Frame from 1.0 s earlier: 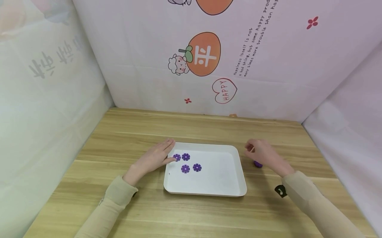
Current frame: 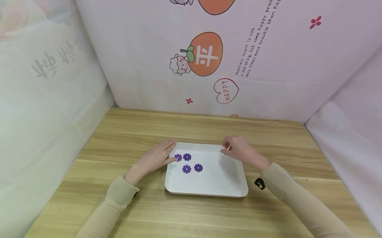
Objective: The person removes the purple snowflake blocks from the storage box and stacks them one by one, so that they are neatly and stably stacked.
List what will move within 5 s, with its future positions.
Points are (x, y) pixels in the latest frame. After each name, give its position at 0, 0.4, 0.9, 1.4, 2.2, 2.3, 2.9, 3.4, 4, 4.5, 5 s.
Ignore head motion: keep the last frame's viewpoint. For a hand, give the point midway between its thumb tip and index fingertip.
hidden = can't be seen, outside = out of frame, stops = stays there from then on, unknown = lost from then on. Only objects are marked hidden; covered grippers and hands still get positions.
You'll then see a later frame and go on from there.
purple snowflake block: (198, 168) (198, 168) (198, 168) (198, 168) (198, 168) (198, 168) (198, 168) (200, 165) (209, 161) (220, 157) (232, 156)
right hand: (226, 150) (217, 152) (210, 156) (205, 163) (203, 168) (203, 168) (203, 167) (206, 166) (213, 162) (225, 159) (237, 158)

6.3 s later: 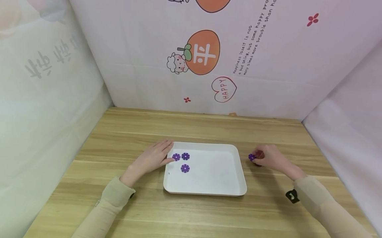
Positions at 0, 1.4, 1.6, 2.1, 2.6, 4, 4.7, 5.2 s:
right hand: (256, 159) (264, 162) (264, 162) (264, 162) (264, 162) (243, 153) (229, 152) (217, 151)

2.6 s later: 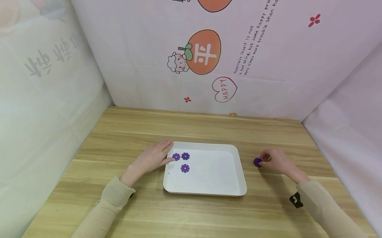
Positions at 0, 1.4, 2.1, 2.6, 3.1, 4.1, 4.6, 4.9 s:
right hand: (264, 162) (243, 154) (229, 152) (217, 151) (209, 152) (195, 156) (191, 157) (190, 158)

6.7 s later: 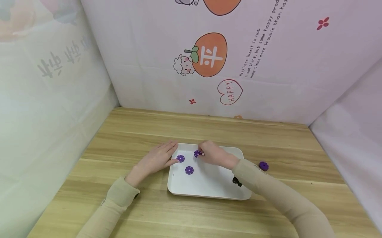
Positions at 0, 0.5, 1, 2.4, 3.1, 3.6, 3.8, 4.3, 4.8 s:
purple snowflake block: (198, 154) (207, 153) (216, 152) (244, 153) (254, 156) (261, 159) (263, 161) (264, 163) (263, 165)
right hand: (202, 155) (211, 155) (221, 154) (248, 155) (259, 159) (266, 162) (268, 163) (270, 166) (269, 167)

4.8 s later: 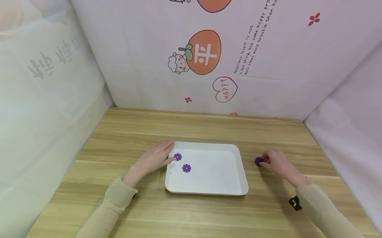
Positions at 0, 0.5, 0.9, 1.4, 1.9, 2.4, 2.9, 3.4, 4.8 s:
right hand: (265, 163) (265, 162) (265, 162) (264, 156) (253, 153) (239, 153) (222, 153) (208, 157) (191, 168)

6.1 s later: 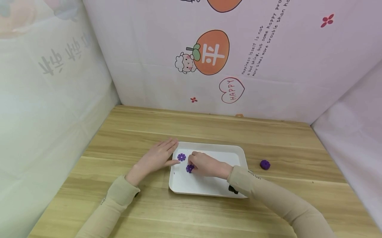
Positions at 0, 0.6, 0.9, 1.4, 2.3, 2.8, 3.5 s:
purple snowflake block: (190, 169) (196, 165) (202, 163) (214, 160) (236, 155) (246, 156) (261, 157)
right hand: (195, 169) (201, 165) (207, 164) (219, 161) (242, 158) (251, 158) (265, 159)

